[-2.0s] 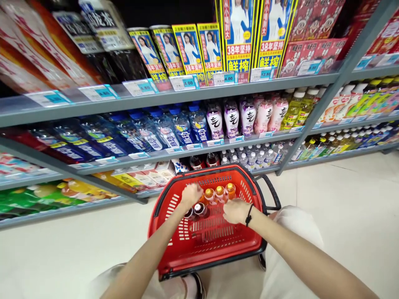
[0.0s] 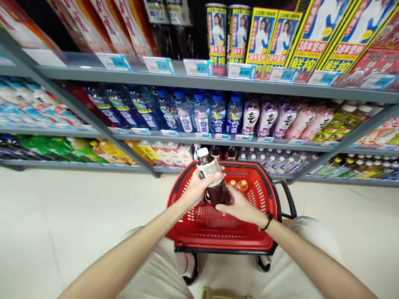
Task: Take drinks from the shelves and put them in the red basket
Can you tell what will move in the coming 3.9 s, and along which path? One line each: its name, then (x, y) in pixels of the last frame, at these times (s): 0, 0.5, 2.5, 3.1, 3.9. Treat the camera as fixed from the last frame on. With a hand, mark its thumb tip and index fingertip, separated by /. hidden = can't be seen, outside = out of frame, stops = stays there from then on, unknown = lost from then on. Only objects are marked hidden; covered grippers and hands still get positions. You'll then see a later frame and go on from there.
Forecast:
dark oolong tea bottle with white cap: (213, 178) (221, 181) (226, 179) (228, 184) (227, 186)
left hand: (222, 174)/(219, 167) (220, 177)/(221, 162) (221, 173)/(215, 154) (225, 183)/(226, 163) (227, 186)/(222, 170)

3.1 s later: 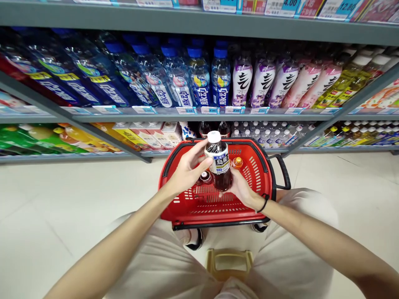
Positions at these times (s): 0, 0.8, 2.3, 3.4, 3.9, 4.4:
dark oolong tea bottle with white cap: (219, 163) (218, 166) (196, 165) (182, 171) (189, 163) (205, 157)
left hand: (213, 162)/(214, 139) (216, 165)/(210, 148) (182, 134)/(195, 136) (166, 130)/(175, 138) (170, 136)/(184, 129) (190, 135)/(198, 137)
right hand: (227, 164)/(216, 169) (228, 163)/(212, 170) (213, 193)/(210, 167) (216, 193)/(217, 166) (227, 167)/(214, 172) (237, 159)/(209, 184)

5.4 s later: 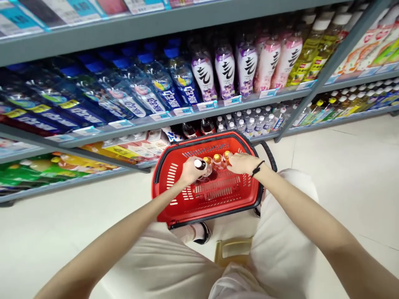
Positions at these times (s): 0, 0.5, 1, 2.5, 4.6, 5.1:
dark oolong tea bottle with white cap: (203, 168) (214, 174) (211, 173) stops
yellow coconut drink can: hidden hidden outside hidden (198, 164) (198, 167)
left hand: (208, 170)/(202, 162) (218, 175)/(216, 171) (216, 174)/(215, 168) unknown
right hand: (228, 166)/(230, 160) (231, 171)/(230, 162) (227, 171)/(226, 166) (224, 182)/(225, 177) (196, 162)/(190, 150) (195, 160)/(190, 153)

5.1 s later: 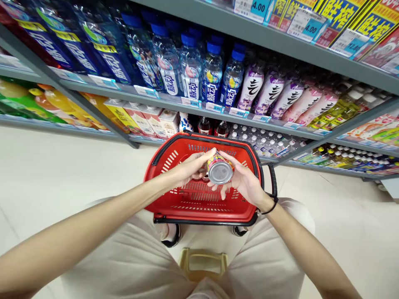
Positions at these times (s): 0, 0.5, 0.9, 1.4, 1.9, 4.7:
yellow coconut drink can: (219, 169) (219, 164) (219, 159) (214, 157) (207, 165) (224, 178)
left hand: (221, 150)/(213, 168) (217, 151)/(219, 166) (215, 148)/(212, 153) (198, 132)/(215, 134) (190, 127)/(210, 144) (234, 141)/(237, 145)
right hand: (233, 164)/(218, 152) (229, 166)/(221, 153) (236, 158)/(224, 155) (223, 169)/(224, 156) (218, 183)/(225, 165) (235, 188)/(238, 185)

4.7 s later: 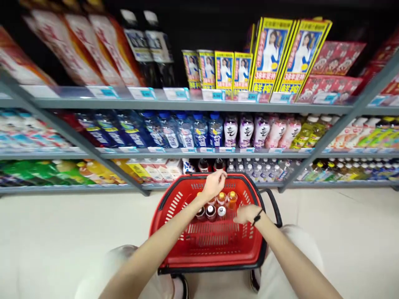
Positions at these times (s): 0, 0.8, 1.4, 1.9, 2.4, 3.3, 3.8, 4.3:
yellow coconut drink can: (207, 69) (206, 65) (196, 190) (198, 204) (195, 197) (198, 199) (200, 215) (209, 208)
left hand: (224, 175)/(228, 178) (214, 71)/(203, 67) (206, 198)/(199, 185) (206, 214)/(200, 190) (204, 205)/(193, 176) (196, 184)/(199, 190) (206, 195)/(209, 202) (209, 190)/(204, 202)

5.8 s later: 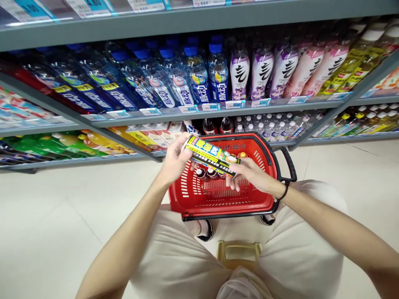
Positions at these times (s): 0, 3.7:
left hand: (194, 151)/(197, 143) outside
right hand: (227, 167)/(226, 177) (237, 165)/(233, 167)

